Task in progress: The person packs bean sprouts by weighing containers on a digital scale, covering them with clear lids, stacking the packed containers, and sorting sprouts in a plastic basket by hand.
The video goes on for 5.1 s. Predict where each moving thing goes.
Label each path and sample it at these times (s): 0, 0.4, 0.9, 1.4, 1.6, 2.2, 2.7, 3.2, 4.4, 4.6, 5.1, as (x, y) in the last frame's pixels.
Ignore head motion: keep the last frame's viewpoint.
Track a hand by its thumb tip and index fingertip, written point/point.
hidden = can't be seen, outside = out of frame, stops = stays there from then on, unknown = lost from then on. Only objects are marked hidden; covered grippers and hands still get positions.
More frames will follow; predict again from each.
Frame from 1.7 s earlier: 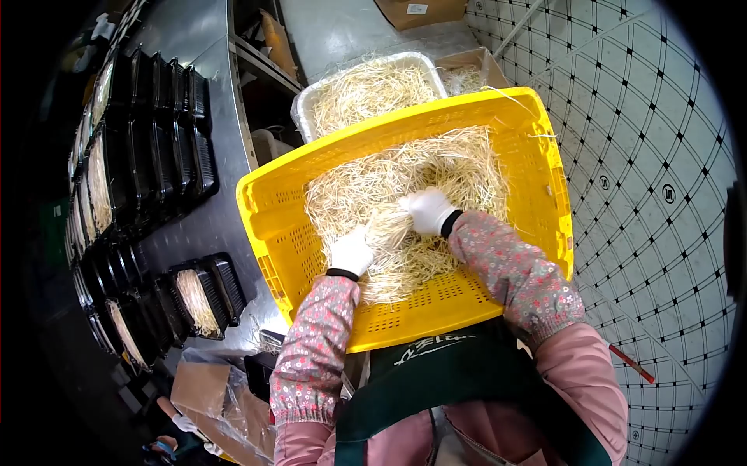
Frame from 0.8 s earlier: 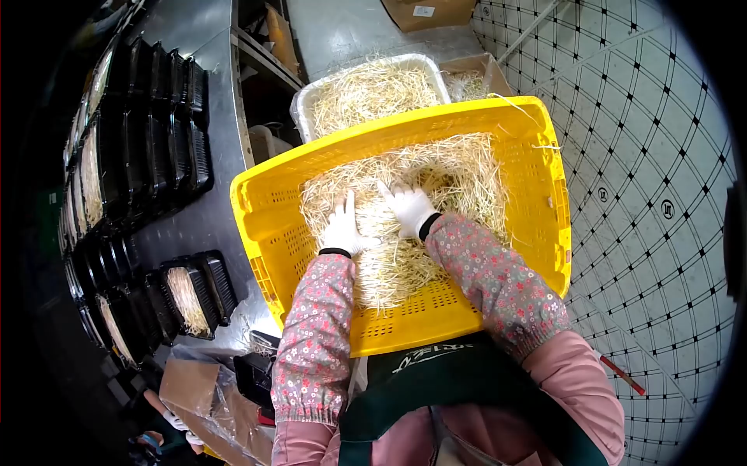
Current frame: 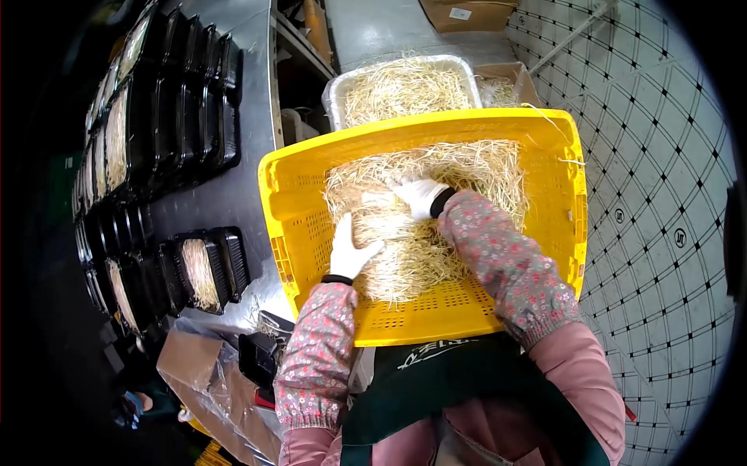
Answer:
black plastic tray: (258, 356) (258, 356) (258, 356) (259, 352) (259, 347) (243, 440) (288, 448) (286, 449) (285, 458) stops
bunch of bean sprouts: hidden (346, 252) (346, 252) (352, 272) (350, 289) outside outside outside (285, 458) stops
small pinch of bean sprouts: hidden hidden hidden hidden hidden hidden hidden hidden (240, 442) outside hidden
left hand: (376, 241)/(347, 217) (323, 236)/(332, 225) (230, 361)/(221, 348) (258, 383)/(263, 380) (262, 371)/(268, 371) (255, 446)/(232, 454) (292, 453)/(280, 462) (291, 453)/(277, 453) outside/(291, 465) (299, 465)/(291, 460) (289, 452)/(277, 452)
right hand: (408, 208)/(389, 180) (389, 276)/(372, 210) (391, 240)/(381, 182) (394, 250)/(392, 212) (390, 258)/(386, 214) (259, 411)/(245, 409) (292, 446)/(282, 448) (282, 441)/(263, 441) (234, 440)/(231, 438) (261, 465)/(258, 465) (272, 440)/(268, 435)

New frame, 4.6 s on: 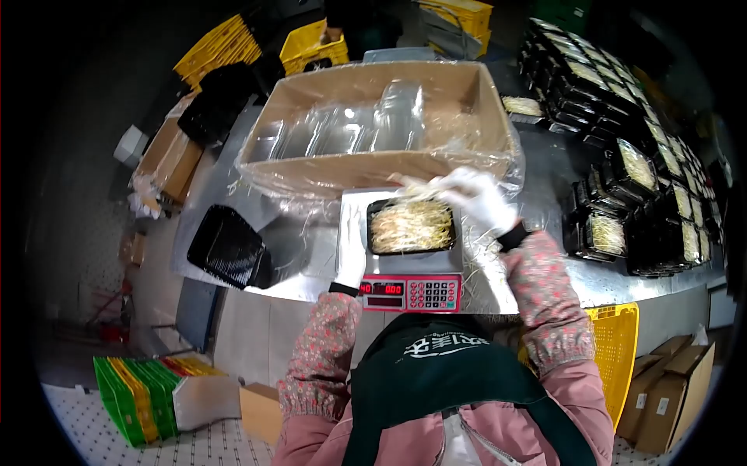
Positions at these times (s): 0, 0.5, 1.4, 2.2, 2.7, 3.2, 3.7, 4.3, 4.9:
black plastic tray: (411, 226) (415, 222) (412, 214) (412, 214) (421, 202) (411, 223) (407, 227) (412, 222) (558, 241)
clear plastic lid: hidden hidden hidden (399, 123) (415, 141) (411, 222) (407, 226) (412, 221) (558, 239)
bunch of bean sprouts: (411, 226) (424, 224) (415, 214) (423, 215) (421, 202) (411, 225) (407, 228) (412, 222) (559, 240)
left hand: (347, 221)/(348, 203) (406, 229)/(406, 207) (420, 244)/(420, 207) (406, 225)/(413, 206) (306, 168)/(355, 166) (378, 221)/(369, 202) (369, 211)/(370, 207) (376, 252)/(373, 246) (482, 237)/(485, 221)
right hand: (442, 197)/(438, 188) (446, 220)/(447, 212) (407, 231)/(422, 201) (406, 135)/(409, 136) (465, 131)/(451, 128) (450, 204)/(447, 191) (431, 198)/(433, 203) (449, 239)/(459, 237) (578, 248)/(583, 242)

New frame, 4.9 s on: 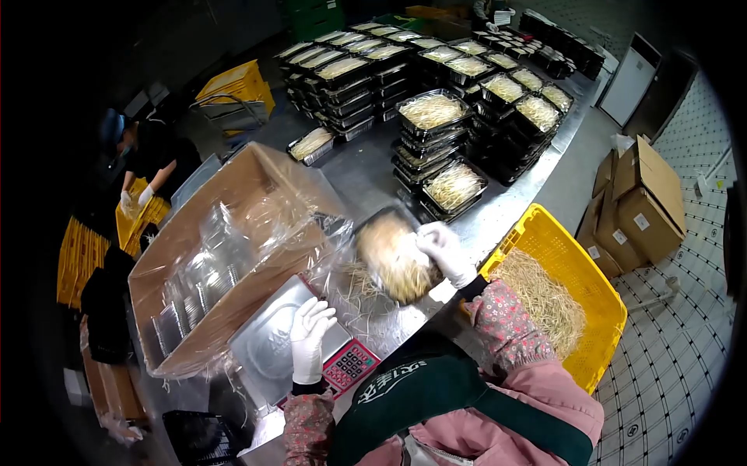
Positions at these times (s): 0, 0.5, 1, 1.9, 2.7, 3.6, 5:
black plastic tray: (397, 254) (456, 177) stops
black plastic tray: (201, 438) (201, 438) (195, 437) (306, 273) (389, 257) stops
clear plastic lid: (396, 252) (455, 173) stops
bunch of bean sprouts: (396, 254) (455, 174) stops
left hand: (323, 319)/(317, 302) (278, 333)/(270, 324) (203, 443)/(184, 450) (293, 320)/(294, 312) (512, 308)/(517, 286) (493, 314)/(518, 281) (522, 296)/(540, 290)
right hand: (417, 244)/(419, 233) (466, 185)/(466, 189) (418, 231)/(414, 227) (348, 390)/(330, 372) (574, 323)/(584, 323) (514, 327)/(532, 290) (554, 290)/(556, 279)

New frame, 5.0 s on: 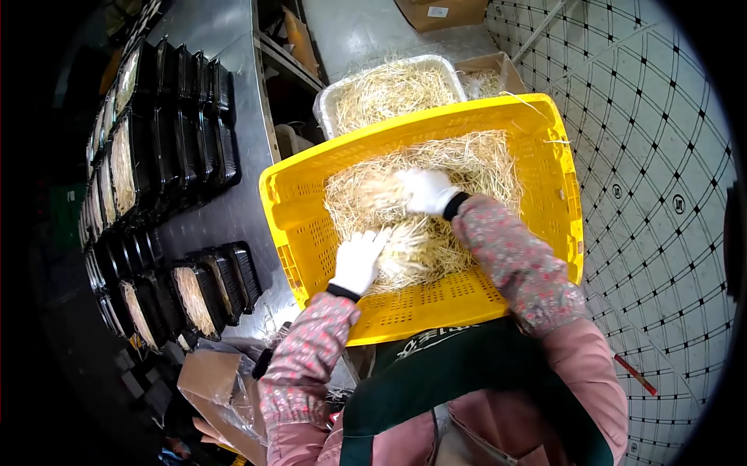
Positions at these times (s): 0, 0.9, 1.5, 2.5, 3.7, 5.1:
black plastic tray: (263, 363) (263, 363) (263, 363) (263, 363) (262, 465) (304, 457)
bunch of bean sprouts: hidden hidden (390, 198) (374, 203) (275, 417) (301, 453)
left hand: (376, 261)/(386, 230) (400, 238)/(392, 211) (382, 267)/(371, 221) (264, 392)/(254, 401) outside (308, 451)/(295, 454)
right hand: (404, 203)/(395, 178) (439, 209)/(422, 193) (425, 211)/(415, 165) (403, 213)/(389, 167) (286, 418)/(262, 414) (282, 442)/(281, 438)

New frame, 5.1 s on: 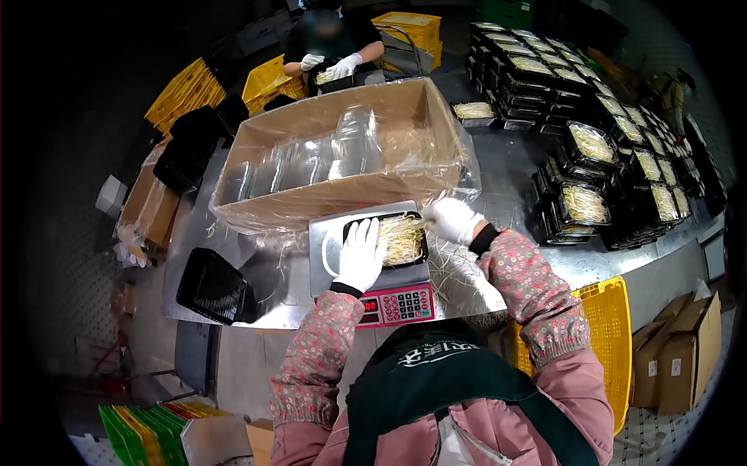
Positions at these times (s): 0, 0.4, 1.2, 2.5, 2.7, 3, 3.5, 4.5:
clear plastic lid: hidden hidden hidden hidden hidden (350, 157) (367, 185) (389, 236)
left hand: (383, 245)/(375, 221) (315, 236)/(303, 215) (390, 252)/(382, 224) (398, 244)/(394, 222) (413, 246)/(395, 210) (354, 239)/(342, 218) (298, 222)/(319, 216) (354, 229)/(347, 219)
right hand: (430, 223)/(430, 222) (481, 225)/(484, 221) (393, 246)/(389, 219) (385, 250)/(391, 214) (366, 169)/(369, 157) (358, 160)/(360, 160) (398, 162)/(399, 163) (422, 214)/(420, 199)

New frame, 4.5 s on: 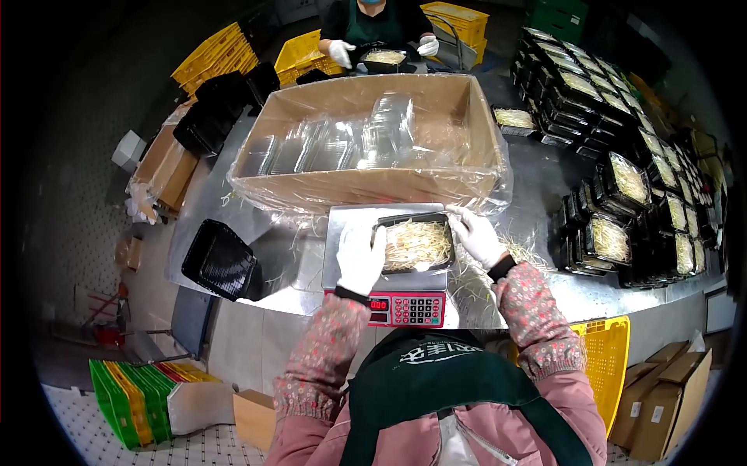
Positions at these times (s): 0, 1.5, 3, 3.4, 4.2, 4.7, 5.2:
black plastic tray: (414, 243) (408, 244) (587, 234) (624, 237) stops
black plastic tray: (218, 260) (218, 260) (218, 260) (218, 260) (218, 260) (217, 255) (202, 233)
clear plastic lid: (414, 241) (408, 242) (589, 233) (626, 235) stops
bunch of bean sprouts: (416, 245) (408, 244) (589, 234) (626, 236) stops
left hand: (379, 229)/(374, 217) (377, 275)/(376, 273) (356, 245)/(364, 249) (327, 243)/(327, 235) (241, 266)/(219, 258) (215, 249)/(214, 260) (216, 244)/(210, 252)
right hand: (451, 222)/(451, 206) (448, 257)/(457, 254) (607, 253)/(614, 251) (633, 251)/(631, 257) (516, 271)/(514, 267) (504, 290)/(502, 288) (485, 300)/(483, 296)

